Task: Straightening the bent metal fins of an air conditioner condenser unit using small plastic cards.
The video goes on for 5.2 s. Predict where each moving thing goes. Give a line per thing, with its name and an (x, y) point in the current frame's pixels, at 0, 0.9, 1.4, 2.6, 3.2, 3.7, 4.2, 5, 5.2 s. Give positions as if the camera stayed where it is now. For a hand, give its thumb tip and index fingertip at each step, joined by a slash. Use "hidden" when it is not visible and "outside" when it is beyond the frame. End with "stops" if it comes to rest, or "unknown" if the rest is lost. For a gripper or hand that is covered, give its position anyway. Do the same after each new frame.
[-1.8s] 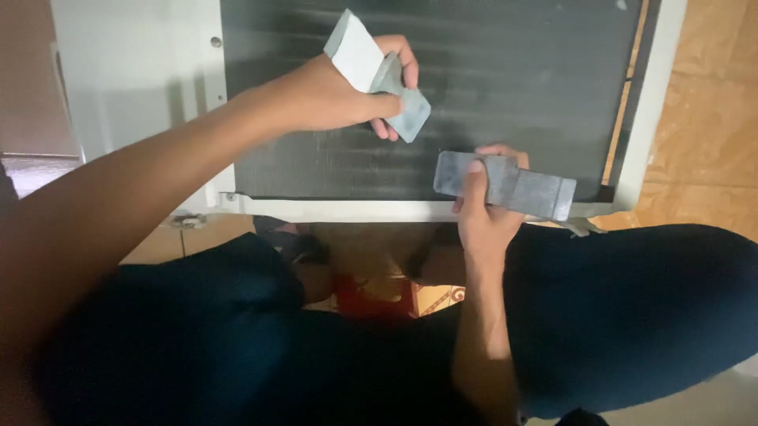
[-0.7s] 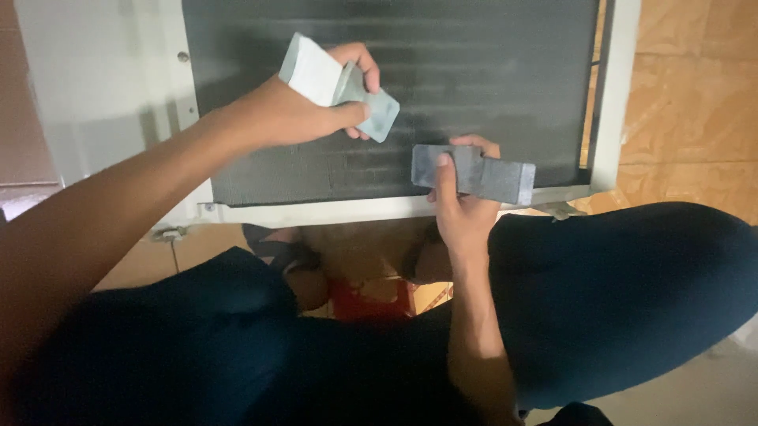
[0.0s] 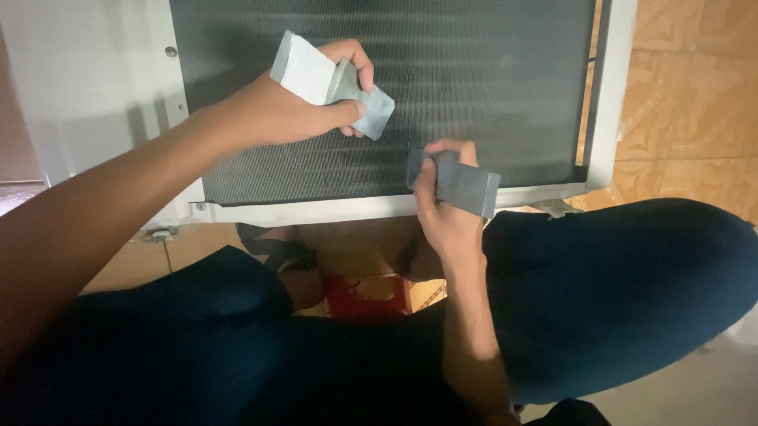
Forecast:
dark gray bent card: (455, 181) (488, 178) (461, 174) (446, 153) (443, 126) (442, 103) (436, 94) (434, 2) outside
left hand: (355, 115)/(361, 87) (354, 117)/(360, 89) (352, 115)/(361, 88) (351, 112)/(355, 86) (346, 108)/(350, 83) stops
right hand: (425, 167)/(430, 150) (454, 156)/(474, 145) (428, 157)/(438, 146) (412, 140)/(415, 125) (409, 118)/(411, 103) (407, 99)/(409, 83) (403, 90)/(408, 73) outside/(426, 18) outside

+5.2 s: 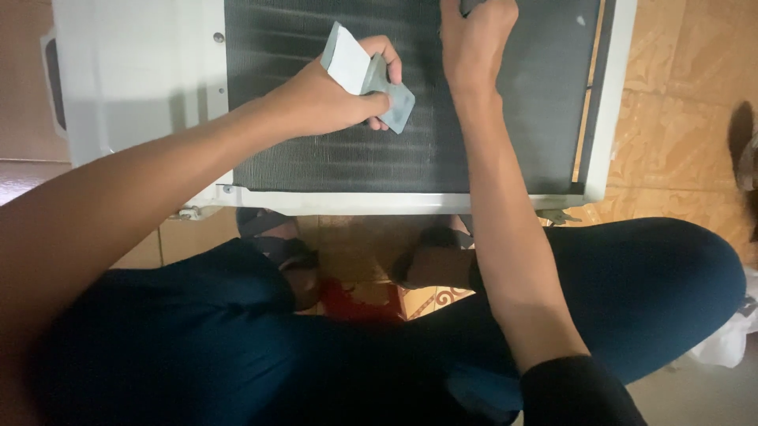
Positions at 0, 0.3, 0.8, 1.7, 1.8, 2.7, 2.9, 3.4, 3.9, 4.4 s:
dark gray bent card: (470, 5) (498, 19) (550, 45) (494, 157) (492, 157) (516, 147) (498, 157) (489, 160) (490, 161) (496, 156)
right hand: outside/(462, 2) outside (518, 29)/(544, 13) (461, 141)/(478, 126) (458, 142)/(477, 127) (486, 130)/(509, 117) (464, 140)/(482, 129) (458, 143)/(471, 131) (458, 143)/(472, 131) (462, 140)/(480, 126)

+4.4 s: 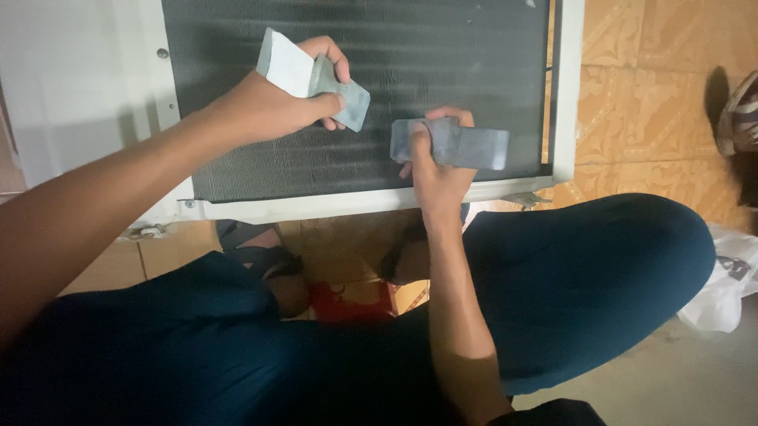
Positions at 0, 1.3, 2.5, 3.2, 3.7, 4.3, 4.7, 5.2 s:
dark gray bent card: (451, 144) (510, 138) (401, 170) (385, 174) (370, 178) (350, 190) (346, 189) (398, 172)
right hand: (417, 131)/(432, 116) (476, 117)/(503, 102) (389, 147)/(385, 148) (364, 155)/(372, 145) (348, 162)/(357, 150) (322, 173)/(324, 161) (318, 164)/(319, 155) (376, 153)/(397, 145)

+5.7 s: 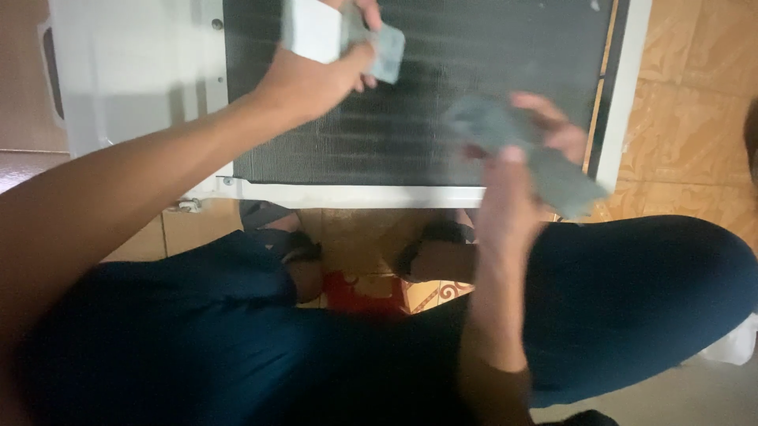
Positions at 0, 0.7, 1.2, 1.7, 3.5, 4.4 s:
light gray-white bent card: (343, 38) outside outside (129, 11) (165, 103) (171, 91)
dark gray bent card: (525, 151) (617, 16) (578, 36) (590, 36) (588, 27) (583, 31)
left hand: (369, 47)/(379, 26) outside outside (181, 21)/outside (229, 115)/(180, 63) (227, 97)/(190, 53)
right hand: (507, 150)/(534, 141) (593, 34)/outside (561, 52)/(568, 17) (576, 55)/(562, 28) (571, 47)/(561, 20) (570, 53)/(558, 24)

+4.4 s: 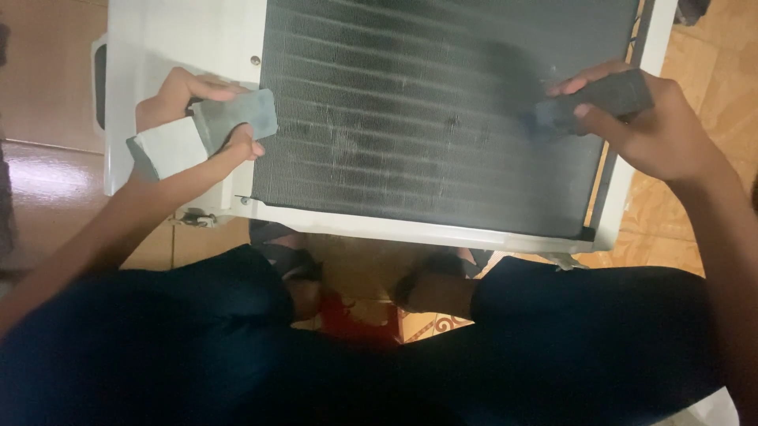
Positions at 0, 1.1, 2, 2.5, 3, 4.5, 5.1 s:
light gray-white bent card: (201, 133) (205, 126) (202, 123) (191, 113) (170, 116) (395, 81) (405, 85)
dark gray bent card: (595, 101) (595, 102) (597, 102) (598, 101) (596, 100) (632, 67) (584, 76)
left hand: (252, 138)/(223, 100) (254, 132)/(228, 95) (253, 137)/(228, 93) (243, 126)/(220, 85) (218, 110)/(198, 77) (418, 100)/(426, 62) (418, 97)/(444, 70)
right hand: (582, 118)/(571, 91) (580, 117)/(569, 89) (582, 115)/(572, 92) (582, 114)/(570, 92) (579, 113)/(567, 92) (603, 83)/(602, 45) (541, 111)/(574, 70)

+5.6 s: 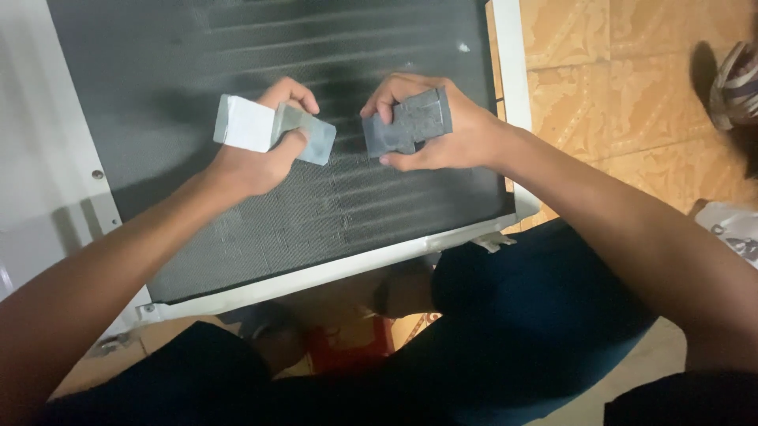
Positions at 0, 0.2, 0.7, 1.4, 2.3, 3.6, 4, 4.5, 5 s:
light gray-white bent card: (276, 128) (278, 125) (282, 124) (284, 121) (287, 115) (268, 109) (256, 97) (247, 94) (263, 118)
dark gray bent card: (409, 122) (403, 125) (402, 128) (388, 120) (406, 125) (362, 145) (348, 125) (433, 69) (516, 14)
left hand: (296, 135)/(310, 111) (295, 135)/(312, 108) (299, 133)/(313, 107) (300, 133)/(314, 103) (303, 124)/(318, 99) (294, 101)/(288, 69) (282, 83)/(259, 50) (270, 87)/(260, 57) (288, 125)/(292, 89)
right hand: (388, 165)/(389, 125) (386, 167)/(385, 129) (385, 166)/(385, 128) (377, 152)/(373, 120) (387, 165)/(383, 128) (349, 174)/(338, 135) (342, 163)/(341, 132) unknown

